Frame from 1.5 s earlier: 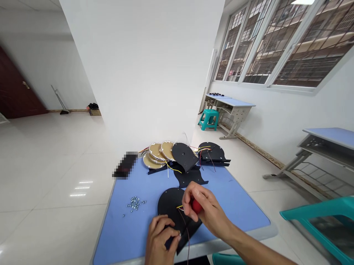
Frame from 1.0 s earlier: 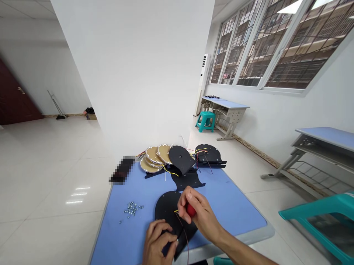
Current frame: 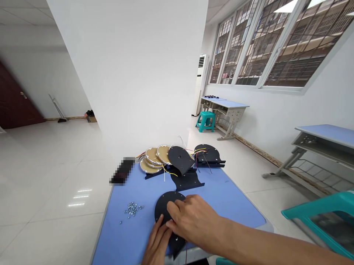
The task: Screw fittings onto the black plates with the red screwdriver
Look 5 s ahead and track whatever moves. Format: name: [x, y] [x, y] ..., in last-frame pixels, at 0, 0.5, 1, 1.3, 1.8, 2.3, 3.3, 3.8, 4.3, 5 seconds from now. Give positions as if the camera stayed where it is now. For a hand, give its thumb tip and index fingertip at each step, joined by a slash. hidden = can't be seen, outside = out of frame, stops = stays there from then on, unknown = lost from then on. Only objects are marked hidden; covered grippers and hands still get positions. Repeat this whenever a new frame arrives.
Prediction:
red screwdriver: hidden hidden [172, 225] [169, 224] [165, 221] [182, 207] [199, 217] [196, 224] [201, 232] [197, 216]
black plate with wires: [168, 213] [168, 215] [167, 215] [166, 215] [166, 216] [168, 221] [168, 221] [168, 221] [168, 221] [170, 215]
left hand: [176, 260]/[173, 224] [177, 248]/[172, 224] [178, 248]/[173, 225] [176, 247]/[171, 223] [168, 247]/[169, 248] [139, 239]/[141, 240] [143, 234]/[143, 229] unknown
right hand: [173, 223]/[176, 224] [166, 225]/[168, 218] [167, 230]/[169, 221] [164, 222]/[170, 217] [162, 228]/[162, 221] [175, 208]/[177, 208] [192, 220]/[193, 220] [191, 229]/[193, 230] [198, 238]/[201, 240] [196, 220]/[196, 216]

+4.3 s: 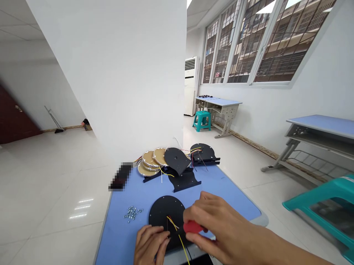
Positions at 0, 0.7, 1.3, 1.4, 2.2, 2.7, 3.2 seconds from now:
red screwdriver: [192, 227] [191, 212] [192, 207] [194, 208] [196, 216] [196, 225] [189, 221]
black plate with wires: [168, 220] [168, 215] [171, 216] [171, 216] [171, 215] [170, 215] [167, 212]
right hand: [190, 232]/[192, 234] [190, 216]/[190, 213] [190, 212]/[190, 208] [192, 213]/[192, 210] [195, 222]/[193, 218] [198, 228]/[200, 231] [188, 225]/[190, 224]

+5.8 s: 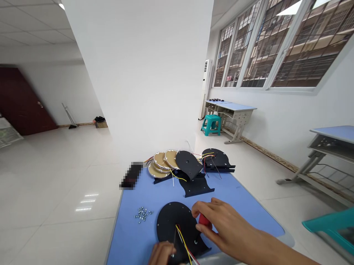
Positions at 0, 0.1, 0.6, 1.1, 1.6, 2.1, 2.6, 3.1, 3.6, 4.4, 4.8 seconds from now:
red screwdriver: [204, 221] [206, 220] [204, 208] [172, 212] [157, 220] [152, 209] [156, 208] [153, 213] hidden hidden hidden
black plate with wires: [178, 230] [178, 230] [178, 230] [178, 230] [178, 230] [178, 230] [175, 235] [175, 236] [175, 235] [176, 237] [175, 234]
small silver screw: hidden hidden hidden [158, 232] [158, 230] [158, 227] [158, 225] hidden hidden hidden hidden
right hand: [200, 222]/[194, 219] [203, 222]/[197, 220] [197, 211]/[193, 210] [168, 217]/[163, 214] [155, 221]/[149, 219] [151, 211]/[146, 209] [153, 213]/[150, 210] [148, 215]/[147, 204] [146, 217]/[153, 206] [147, 219]/[147, 208] [152, 217]/[157, 212]

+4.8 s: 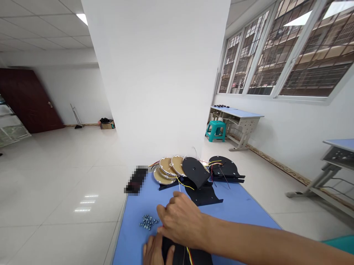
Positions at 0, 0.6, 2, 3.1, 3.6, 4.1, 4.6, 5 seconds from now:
red screwdriver: hidden [167, 214] [190, 204] [182, 207] [181, 204] [180, 205] [182, 208] [184, 203]
black plate with wires: [186, 249] [185, 244] [192, 239] stops
small silver screw: hidden hidden [177, 221] [180, 215] stops
right hand: [161, 228]/[166, 222] [163, 222]/[166, 213] [188, 209]/[188, 207] [175, 203]/[182, 196] [174, 196]/[177, 191] [175, 196]/[177, 193] [177, 199]/[176, 194] [174, 202]/[174, 191]

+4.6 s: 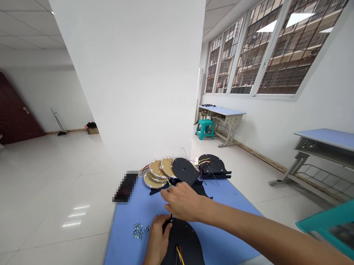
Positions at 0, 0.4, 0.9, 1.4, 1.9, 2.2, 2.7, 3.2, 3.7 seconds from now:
red screwdriver: [171, 213] [173, 208] [176, 202] [180, 195] [192, 199] [195, 203] [208, 204] [208, 206] [203, 209]
black plate with wires: [180, 244] [181, 244] [181, 243] [181, 241] [181, 241] [181, 241] [188, 247] stops
small silver screw: hidden hidden hidden hidden hidden [176, 224] [185, 226] [193, 228] [193, 229]
left hand: [169, 222]/[172, 217] [169, 222]/[173, 218] [170, 222]/[174, 219] [145, 225]/[149, 226] [155, 223]/[159, 227] [171, 223]/[176, 227] [184, 220]/[188, 228] [188, 225]/[194, 231] [189, 228]/[195, 231]
right hand: [166, 205]/[165, 200] [163, 209]/[163, 197] [163, 206]/[164, 201] [183, 201]/[178, 197] [194, 205]/[190, 203] [197, 210]/[193, 207] [212, 210]/[210, 209] [212, 213]/[207, 209] [207, 217]/[201, 213]

